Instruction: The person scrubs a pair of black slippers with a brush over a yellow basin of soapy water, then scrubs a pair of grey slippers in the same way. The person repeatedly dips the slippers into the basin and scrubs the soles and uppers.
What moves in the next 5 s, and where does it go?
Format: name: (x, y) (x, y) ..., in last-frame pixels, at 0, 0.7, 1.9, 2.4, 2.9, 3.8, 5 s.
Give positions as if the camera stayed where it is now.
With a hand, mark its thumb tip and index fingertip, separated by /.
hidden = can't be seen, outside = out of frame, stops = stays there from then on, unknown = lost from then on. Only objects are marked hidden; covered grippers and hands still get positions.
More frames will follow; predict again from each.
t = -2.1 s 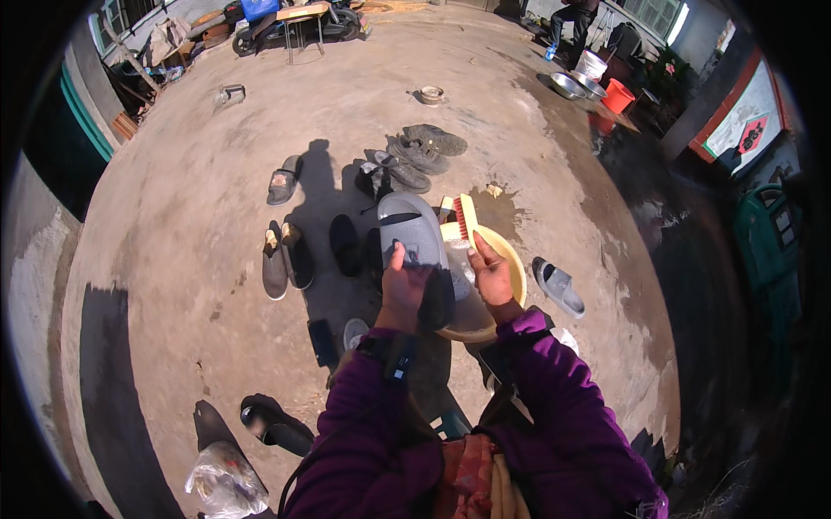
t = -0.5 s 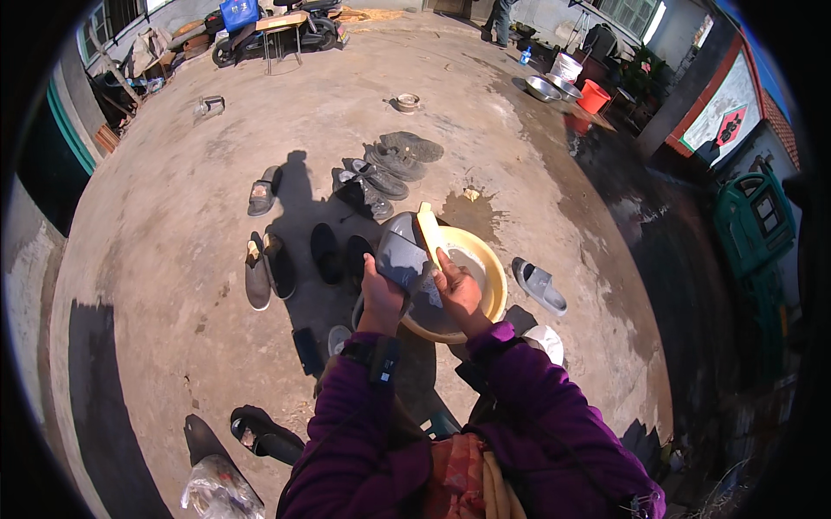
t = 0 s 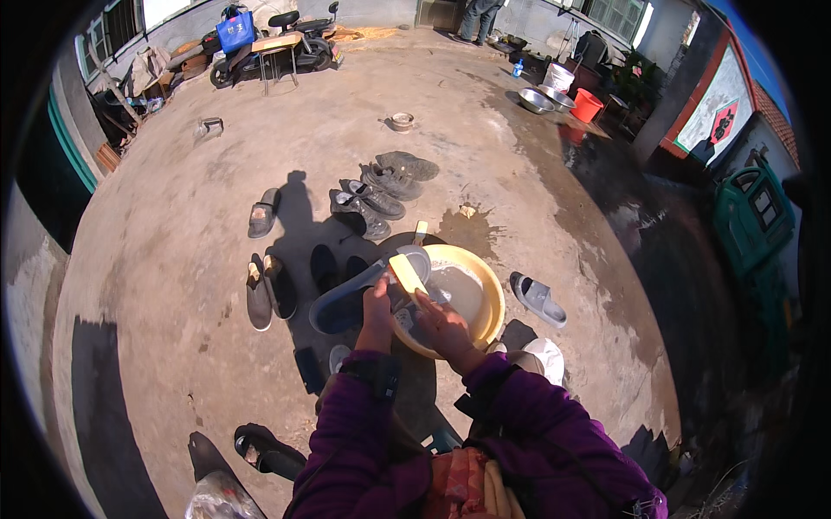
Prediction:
grey slipper: (365, 288) (376, 294) (377, 275) (379, 280) (396, 282) (396, 273) (410, 277)
yellow scrub brush with red bristles: (410, 280) (430, 266) (413, 281) (437, 270) (414, 261) (430, 240) (474, 249)
left hand: (380, 273)/(391, 271) (365, 272)/(389, 271) (401, 276)/(407, 286) (392, 273)/(406, 266) (387, 276)/(401, 267) (373, 270)/(393, 261) (382, 272)/(400, 262)
right hand: (423, 317)/(425, 293) (434, 298)/(438, 276) (421, 318)/(423, 294) (441, 308)/(444, 284) (418, 294)/(420, 271) (427, 272)/(434, 249) (469, 271)/(477, 257)

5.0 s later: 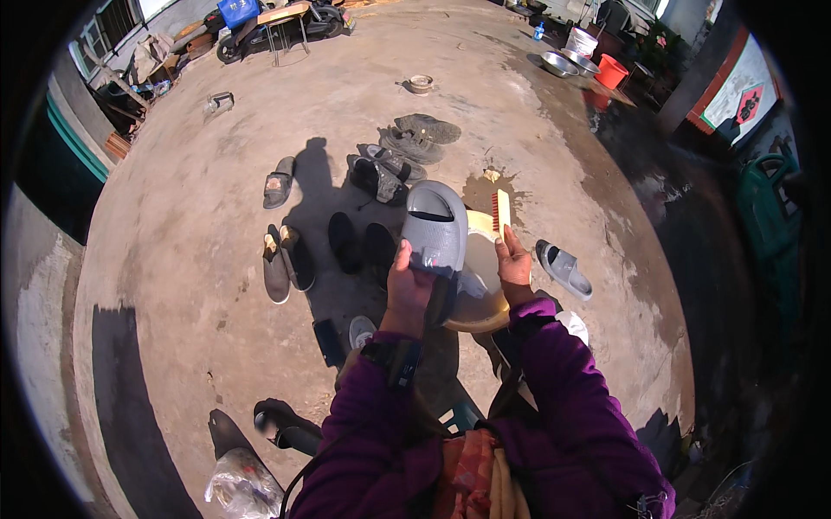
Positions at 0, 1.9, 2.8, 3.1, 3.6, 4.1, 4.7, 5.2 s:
grey slipper: (432, 247) (296, 398) hidden hidden hidden (285, 385) stops
grey slipper: (564, 269) (564, 269) (564, 269) (564, 269) (555, 262) (515, 226) (446, 278) (442, 280)
yellow scrub brush with red bristles: (501, 217) (575, 234) (590, 285) (577, 264) (577, 259) (553, 226) (495, 271) (457, 265)
left hand: (402, 242)/(422, 230) (306, 416)/(316, 415) (420, 264)/(429, 271) (416, 263)/(424, 270) (430, 267)/(431, 271) (491, 287)/(465, 261) (427, 303)/(416, 291) (424, 303)/(414, 286)
right hand: (496, 240)/(504, 225) (567, 255)/(572, 249) (585, 289)/(578, 295) (572, 268)/(567, 276) (570, 264)/(565, 266) (547, 225)/(540, 225) (495, 287)/(497, 271) (470, 287)/(462, 271)

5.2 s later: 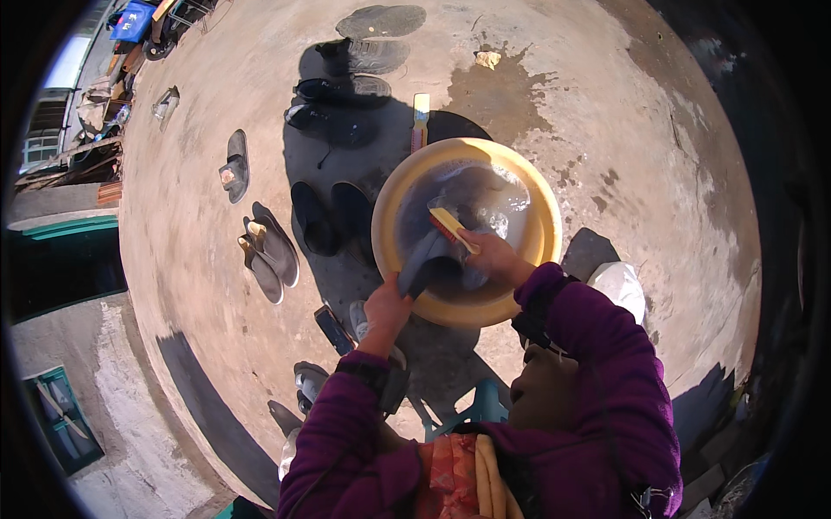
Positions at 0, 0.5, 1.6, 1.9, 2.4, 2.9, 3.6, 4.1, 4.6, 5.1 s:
grey slipper: (430, 257) (433, 260) (423, 272) (429, 270) (432, 253) (410, 271) (417, 254) (412, 240) (432, 237) (382, 236)
yellow scrub brush with red bristles: (451, 227) (455, 230) (453, 237) (486, 239) (440, 241) (437, 252) (426, 236) (432, 242) (477, 214) (427, 210)
left hand: (408, 297)/(394, 274) (407, 299)/(396, 276) (400, 300)/(391, 289) (393, 300)/(384, 290) (403, 239)/(421, 239) (418, 242)/(430, 240) (417, 241)/(430, 237) (409, 238)/(420, 232) (419, 236)/(434, 233) (390, 217)/(415, 214)
right hand: (472, 259)/(460, 232) (469, 265)/(459, 238) (471, 273)/(456, 249) (494, 262)/(483, 240) (461, 281)/(446, 251) (462, 283)/(446, 256) (454, 279)/(439, 247) (460, 279)/(443, 246) (489, 244)/(487, 218) (433, 259)/(439, 221)

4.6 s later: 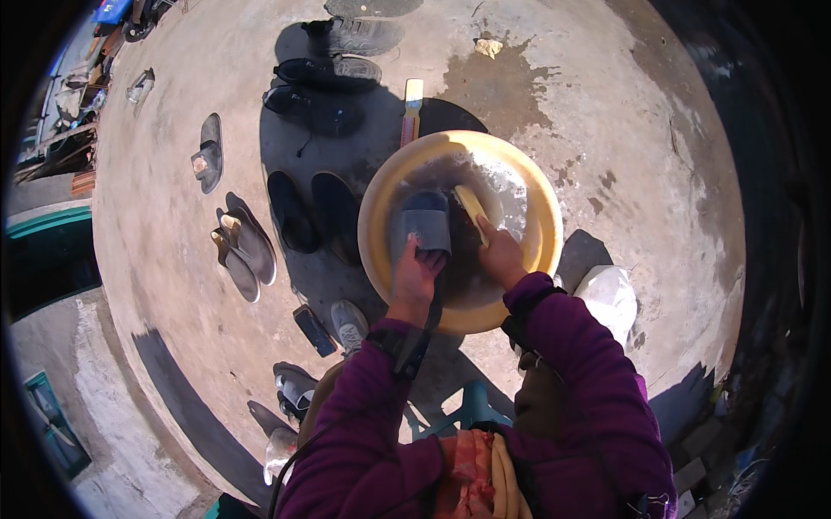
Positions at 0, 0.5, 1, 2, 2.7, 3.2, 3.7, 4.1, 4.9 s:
grey slipper: (423, 236) (374, 238) (385, 228) (373, 221) (381, 206) (406, 241) (398, 216) (390, 220) (405, 211)
yellow scrub brush with red bristles: (471, 211) (430, 215) (431, 197) (390, 226) (412, 260) (399, 205) (419, 209) (417, 243) (458, 201)
left hand: (410, 235)/(424, 231) (383, 218)/(411, 215) (397, 216)/(426, 213) (369, 225)/(393, 207) (354, 220)/(393, 200) (390, 221)/(403, 204) (389, 218)/(399, 208) (373, 216)/(383, 205) (375, 226)/(388, 214)
right hand: (483, 244)/(481, 216) (436, 271)/(442, 226) (429, 263)/(443, 214) (405, 297)/(414, 243) (428, 332)/(435, 279) (431, 275)/(431, 226) (443, 289)/(443, 234) (441, 315)/(439, 269) (436, 277)/(478, 208)

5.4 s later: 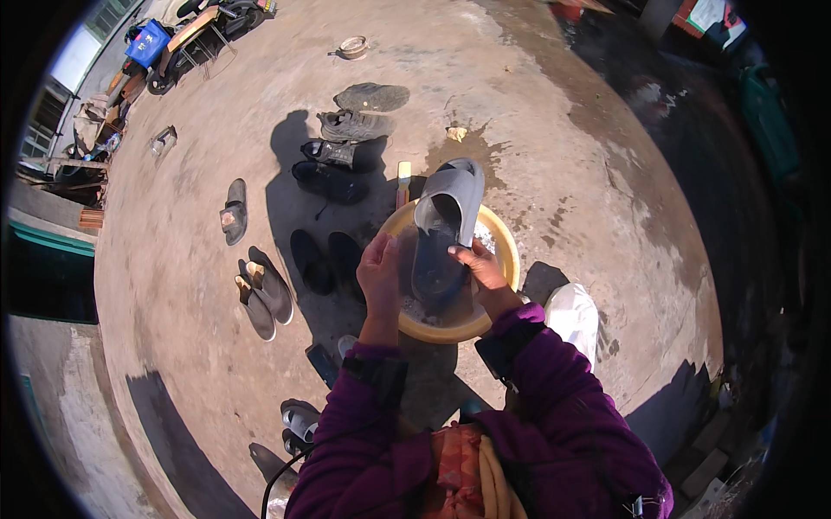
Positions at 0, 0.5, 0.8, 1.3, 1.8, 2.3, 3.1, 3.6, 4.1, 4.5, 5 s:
grey slipper: (444, 234) (406, 228) (405, 234) (420, 251) (425, 248) (436, 251) (404, 223) (453, 207) (435, 229) (452, 270) (412, 216)
yellow scrub brush with red bristles: (459, 221) (480, 213) (421, 290) (428, 285) (438, 279) (460, 255) (426, 241) (516, 219) (492, 167) (451, 193) (425, 275)
left hand: (394, 240)/(395, 233) (402, 267)/(398, 251) (396, 287)/(390, 266) (417, 298)/(416, 281) (418, 295)/(416, 278) (431, 297)/(427, 278) (408, 267)/(404, 254) (450, 290)/(438, 267) (412, 272)/(431, 256) (413, 284)/(426, 274) (402, 268)/(402, 252)
right hand: (452, 249)/(451, 234) (468, 245)/(476, 225) (443, 334)/(439, 293) (450, 327)/(445, 281) (453, 331)/(451, 290) (464, 295)/(468, 257) (450, 295)/(444, 252) (515, 234)/(507, 225) (484, 227)/(481, 188) (477, 241)/(470, 195) (458, 327)/(447, 286)

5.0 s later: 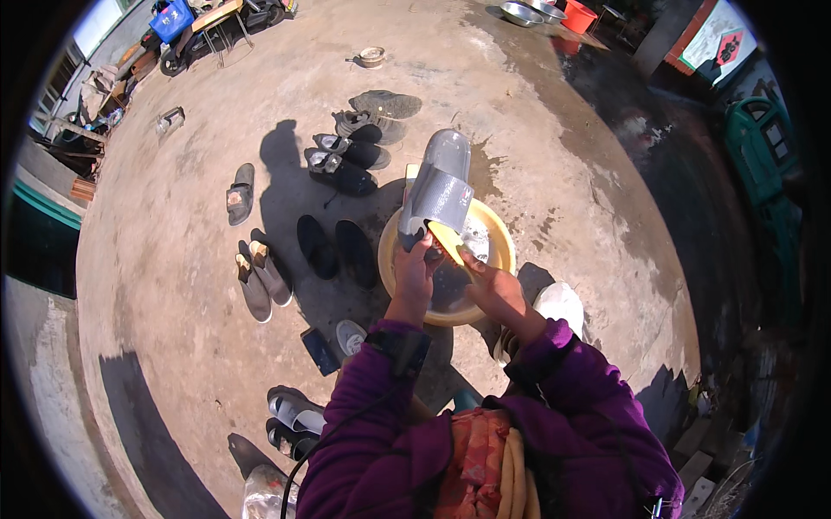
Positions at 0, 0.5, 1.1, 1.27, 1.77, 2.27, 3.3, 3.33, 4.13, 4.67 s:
grey slipper: (436, 195) (436, 213) (436, 203) (434, 203) (437, 200) (428, 196) (409, 190) (411, 190) (418, 197) (420, 192)
yellow scrub brush with red bristles: (447, 243) (447, 247) (451, 249) (451, 246) (452, 247) (445, 244) (433, 234) (435, 232) (443, 251) (448, 264)
left hand: (425, 238)/(423, 226) (428, 248)/(431, 236) (441, 251)/(431, 236) (445, 250)/(432, 233) (439, 249)/(427, 229) (433, 243)/(424, 232) (422, 227)/(418, 223) (422, 227)/(419, 223) (434, 243)/(425, 226) (414, 234)/(406, 224)
right hand: (474, 291)/(464, 254) (481, 283)/(460, 250) (452, 280)/(453, 250) (448, 258)/(448, 237) (446, 269)/(451, 243) (447, 273)/(448, 245) (445, 264)/(442, 229) (445, 259)/(443, 225) (444, 250)/(445, 227) (466, 307)/(461, 268)

